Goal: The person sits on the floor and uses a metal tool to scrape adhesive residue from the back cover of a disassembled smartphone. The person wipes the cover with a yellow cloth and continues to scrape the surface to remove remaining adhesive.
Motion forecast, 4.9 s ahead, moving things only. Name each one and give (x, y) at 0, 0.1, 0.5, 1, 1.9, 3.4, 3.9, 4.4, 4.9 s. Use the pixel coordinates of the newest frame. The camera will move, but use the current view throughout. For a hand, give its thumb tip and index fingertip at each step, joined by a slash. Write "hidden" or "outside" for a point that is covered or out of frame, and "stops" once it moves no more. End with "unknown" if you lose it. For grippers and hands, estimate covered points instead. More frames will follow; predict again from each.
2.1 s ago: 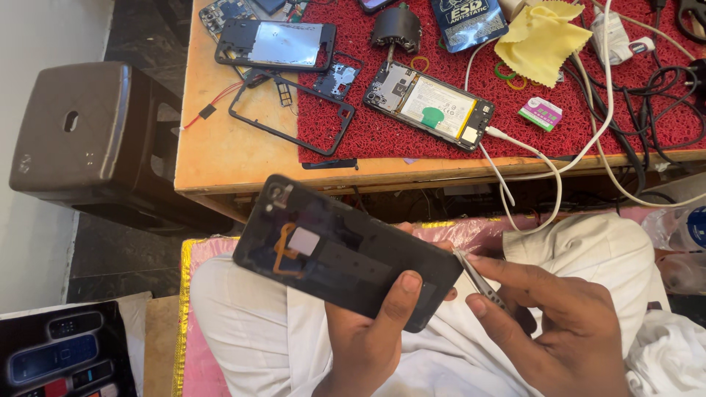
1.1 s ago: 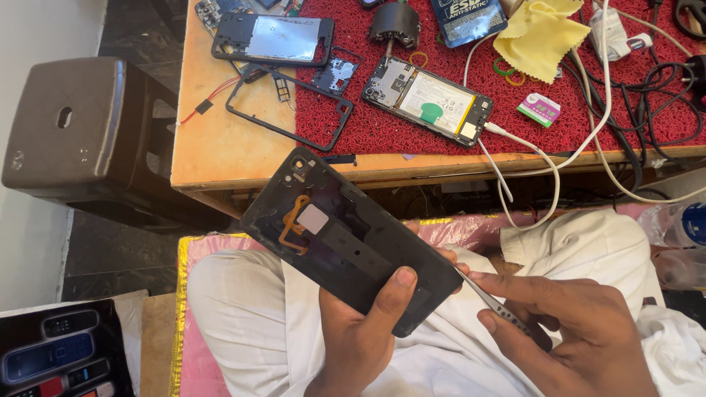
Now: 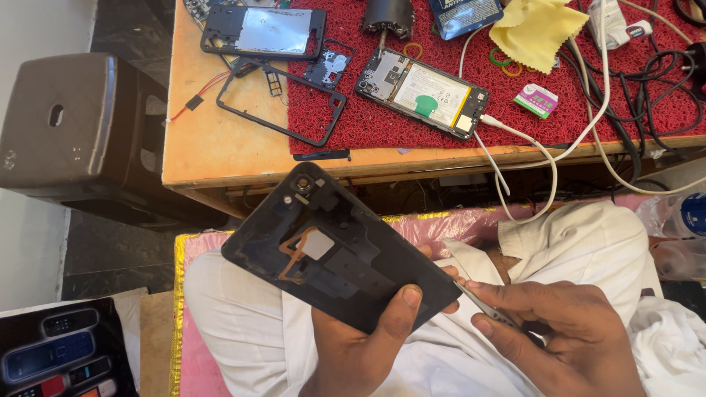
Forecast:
black phone back cover: (341, 249) (342, 248) (343, 245) (344, 244) (367, 222) (389, 228) stops
thin metal scraping tool: (494, 313) (494, 313) (499, 299) (490, 286) (472, 282) (462, 280) (455, 279) stops
left hand: (413, 291)/(411, 253) (414, 290)/(411, 254) (411, 287)/(404, 253) (416, 285)/(414, 255) (400, 264)/(404, 252) (412, 275)/(415, 251) stops
right hand: (483, 329)/(476, 286) (482, 328)/(476, 284) (482, 302)/(478, 262) (483, 285)/(481, 261) (472, 302)/(462, 273) (468, 293)/(467, 272) (467, 293)/(462, 272) (462, 290)/(462, 271) (459, 288)/(459, 269)

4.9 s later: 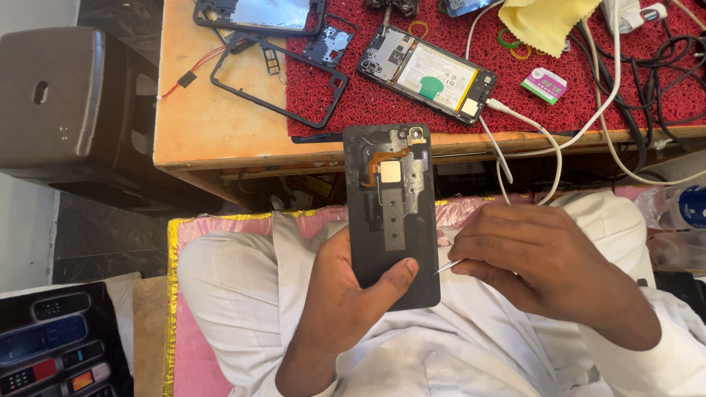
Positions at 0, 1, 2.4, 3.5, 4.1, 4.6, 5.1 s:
thin metal scraping tool: (456, 262) (454, 262) (453, 259) (448, 255) (439, 251) stops
left hand: (412, 266)/(413, 241) (403, 265)/(402, 240) stops
right hand: (461, 275)/(462, 255) (460, 280)/(463, 259) (449, 273)/(451, 256) (447, 267)/(450, 251) (445, 260)/(440, 242) (445, 262)/(444, 243) (439, 258)/(439, 243)

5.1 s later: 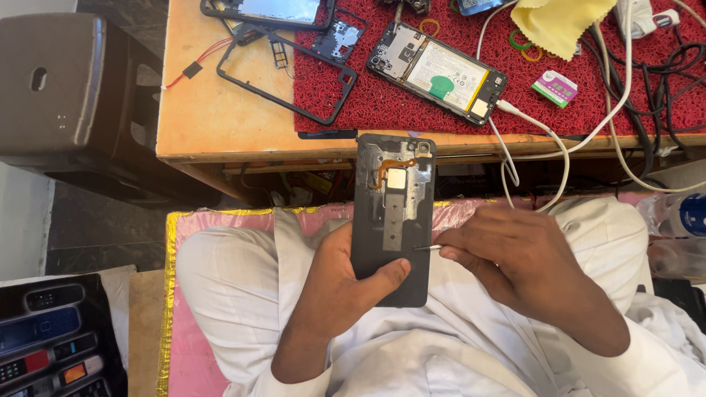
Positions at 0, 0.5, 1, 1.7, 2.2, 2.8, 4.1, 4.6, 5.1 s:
thin metal scraping tool: (441, 247) (444, 243) (447, 242) (461, 245) (443, 234) (445, 234) (464, 234) (463, 228) (444, 229)
left hand: (406, 266)/(405, 240) (404, 264)/(402, 242) (405, 263)/(403, 241) (407, 264)/(404, 238) (405, 261)/(405, 234) (403, 258)/(402, 224) (399, 259)/(397, 216) (397, 258)/(391, 216) (397, 254)/(392, 212)
right hand: (445, 258)/(446, 243) (450, 254)/(446, 235) (451, 248)/(451, 237) (450, 256)/(448, 239) (445, 243)/(442, 226) (450, 244)/(445, 227) (448, 242)/(448, 227) (450, 239)/(452, 220) (448, 241)/(445, 225)

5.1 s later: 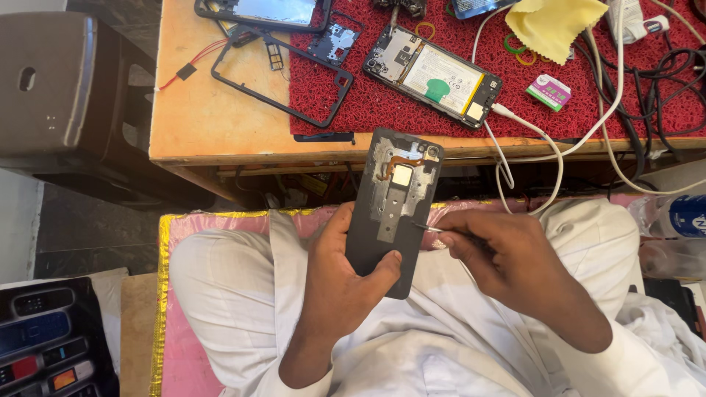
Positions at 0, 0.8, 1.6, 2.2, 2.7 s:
black phone back cover: (392, 213) (397, 212) (394, 213) (388, 211) (315, 347)
thin metal scraping tool: (442, 230) (448, 229) (461, 234) (454, 236) (443, 260)
left hand: (396, 255)/(391, 214) (397, 258)/(393, 215) (394, 260)/(389, 214) (391, 256)/(384, 211) (307, 337)/(309, 322)
right hand: (446, 242)/(443, 226) (449, 239)/(447, 221) (444, 241)/(447, 225) (443, 243)/(451, 230) (448, 269)/(444, 261)

